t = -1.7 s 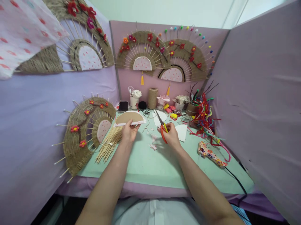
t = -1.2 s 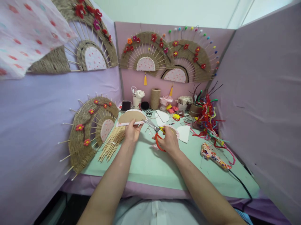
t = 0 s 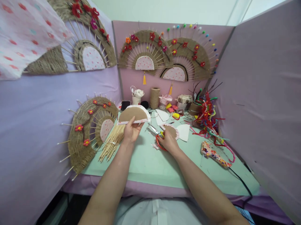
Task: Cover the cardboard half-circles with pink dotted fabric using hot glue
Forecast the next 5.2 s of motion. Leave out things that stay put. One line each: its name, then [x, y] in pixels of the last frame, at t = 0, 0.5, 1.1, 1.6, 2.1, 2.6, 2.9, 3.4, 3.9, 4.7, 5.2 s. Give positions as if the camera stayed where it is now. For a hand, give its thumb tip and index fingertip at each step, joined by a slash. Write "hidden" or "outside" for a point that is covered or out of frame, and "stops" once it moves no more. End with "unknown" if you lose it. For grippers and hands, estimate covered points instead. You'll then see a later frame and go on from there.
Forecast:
large cardboard half-circle with pink dotted fabric: [134, 115] [138, 115] [141, 118] [149, 123] [150, 125] [150, 125] [151, 125] [151, 125] [152, 126] [153, 127] [154, 128]
scissors with red and yellow handles: [159, 136] [162, 143] stops
floral patterned hot glue gun: [213, 154] [213, 154] [210, 149] [184, 144] [177, 146] [176, 147] [176, 147] [177, 147] [177, 147] [179, 145] [180, 144]
left hand: [135, 116]/[134, 112] [140, 118]/[139, 111] [143, 120]/[142, 113] [151, 124]/[151, 121] [154, 126]/[154, 124] [154, 126]/[154, 124] [154, 126]/[154, 124] [154, 127]/[154, 124] [155, 127]/[155, 124] stops
right hand: [159, 136]/[163, 136] [178, 140]/[178, 135] [209, 153]/[209, 149] [182, 148]/[182, 155] [176, 149]/[171, 153] [174, 149]/[171, 156] [174, 150]/[172, 157] [174, 150]/[172, 159] [176, 149]/[173, 158] stops

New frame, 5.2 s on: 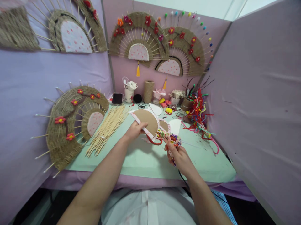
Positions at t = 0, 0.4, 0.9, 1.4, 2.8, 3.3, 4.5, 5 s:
large cardboard half-circle with pink dotted fabric: [146, 122] [147, 123] [148, 124] [149, 126] [153, 131] [145, 120] [136, 112] [138, 112]
floral patterned hot glue gun: [171, 139] [171, 139] [173, 139] [174, 139] [176, 137] [201, 144] [200, 150] [200, 150]
left hand: [148, 123]/[148, 118] [149, 124]/[149, 119] [149, 125]/[150, 121] [150, 126]/[151, 122] [153, 133]/[155, 129] [145, 122]/[147, 114] [135, 116]/[137, 108] [137, 116]/[137, 107]
right hand: [168, 142]/[166, 151] [169, 141]/[166, 151] [170, 141]/[168, 151] [171, 141]/[169, 150] [173, 140]/[171, 149] [198, 145]/[200, 146] [166, 106]/[153, 103] [150, 112]/[145, 110]

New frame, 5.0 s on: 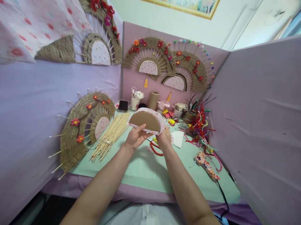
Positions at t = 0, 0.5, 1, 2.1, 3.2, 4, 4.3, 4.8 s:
large cardboard half-circle with pink dotted fabric: [146, 121] [143, 119] [144, 120] [150, 124] [153, 128] [151, 126] [150, 125] [148, 124]
left hand: [146, 125]/[146, 116] [146, 123]/[145, 116] [148, 124]/[146, 116] [153, 128]/[153, 120] [156, 133]/[158, 126] [156, 131]/[156, 122] [155, 130]/[154, 122] [153, 128]/[151, 121]
right hand: [159, 122]/[153, 120] [168, 123]/[158, 122] [159, 127]/[157, 130] [162, 125]/[161, 130] [165, 129]/[165, 134] [164, 128]/[162, 132] [166, 127]/[161, 133] [162, 129]/[162, 138]

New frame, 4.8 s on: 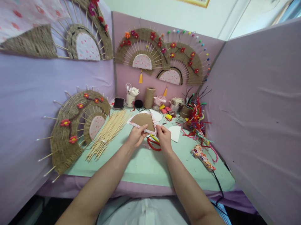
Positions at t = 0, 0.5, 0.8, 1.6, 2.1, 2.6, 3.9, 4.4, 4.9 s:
large cardboard half-circle with pink dotted fabric: [143, 121] [145, 123] [146, 124] [152, 124] [153, 125] [152, 124] [156, 134] [157, 132] [155, 131]
left hand: [148, 125]/[146, 118] [150, 127]/[149, 119] [152, 128]/[151, 121] [150, 129]/[151, 125] [151, 130]/[153, 128] [150, 130]/[152, 126] [158, 136]/[156, 128] [157, 134]/[154, 126] [157, 134]/[153, 127]
right hand: [158, 125]/[158, 134] [162, 124]/[157, 131] [158, 125]/[157, 132] [162, 125]/[159, 126] [160, 127]/[160, 127] [162, 125]/[159, 126] [164, 123]/[156, 126] [166, 123]/[158, 127] [164, 125]/[163, 133]

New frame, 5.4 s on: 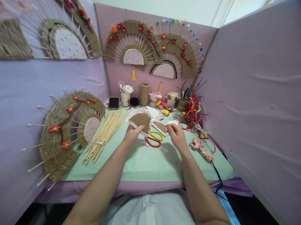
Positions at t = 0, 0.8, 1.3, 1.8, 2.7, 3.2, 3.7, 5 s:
large cardboard half-circle with pink dotted fabric: [140, 122] [140, 121] [146, 129] [150, 132] stops
floral patterned hot glue gun: [200, 149] [198, 143] [183, 136] [171, 136] stops
left hand: [144, 125]/[143, 119] [145, 125]/[145, 120] [151, 133]/[152, 125] [154, 136]/[156, 125] [154, 136]/[157, 126] stops
right hand: [168, 126]/[165, 128] [196, 145]/[198, 143] [176, 141]/[176, 148] [165, 141]/[165, 153] [166, 141]/[166, 156] [166, 141]/[166, 157] [166, 140]/[165, 157] [166, 145]/[164, 158]

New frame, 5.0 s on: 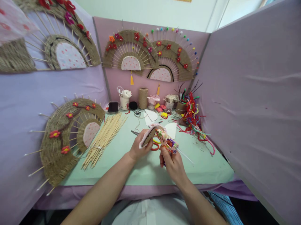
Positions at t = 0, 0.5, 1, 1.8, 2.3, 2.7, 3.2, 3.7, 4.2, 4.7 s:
large cardboard half-circle with pink dotted fabric: [148, 137] [148, 137] [146, 131] [151, 134] [151, 136] [151, 136] [151, 136] [149, 133] [153, 138] [154, 139]
floral patterned hot glue gun: [167, 141] [166, 143] [173, 143] [197, 148] stops
left hand: [152, 139]/[154, 130] [152, 139]/[153, 129] [151, 136]/[152, 129] [151, 139]/[154, 133] [152, 140]/[155, 137] [152, 141]/[155, 139] [153, 138]/[155, 136] [151, 135]/[153, 132] [154, 142]/[157, 140] [154, 143]/[156, 141]
right hand: [163, 148]/[161, 161] [161, 150]/[161, 165] [168, 147]/[164, 157] [175, 131]/[169, 131] [157, 128]/[151, 132] [159, 131]/[159, 139] [160, 130]/[158, 134] [158, 131]/[158, 136] [158, 127]/[155, 135] [158, 131]/[162, 139]

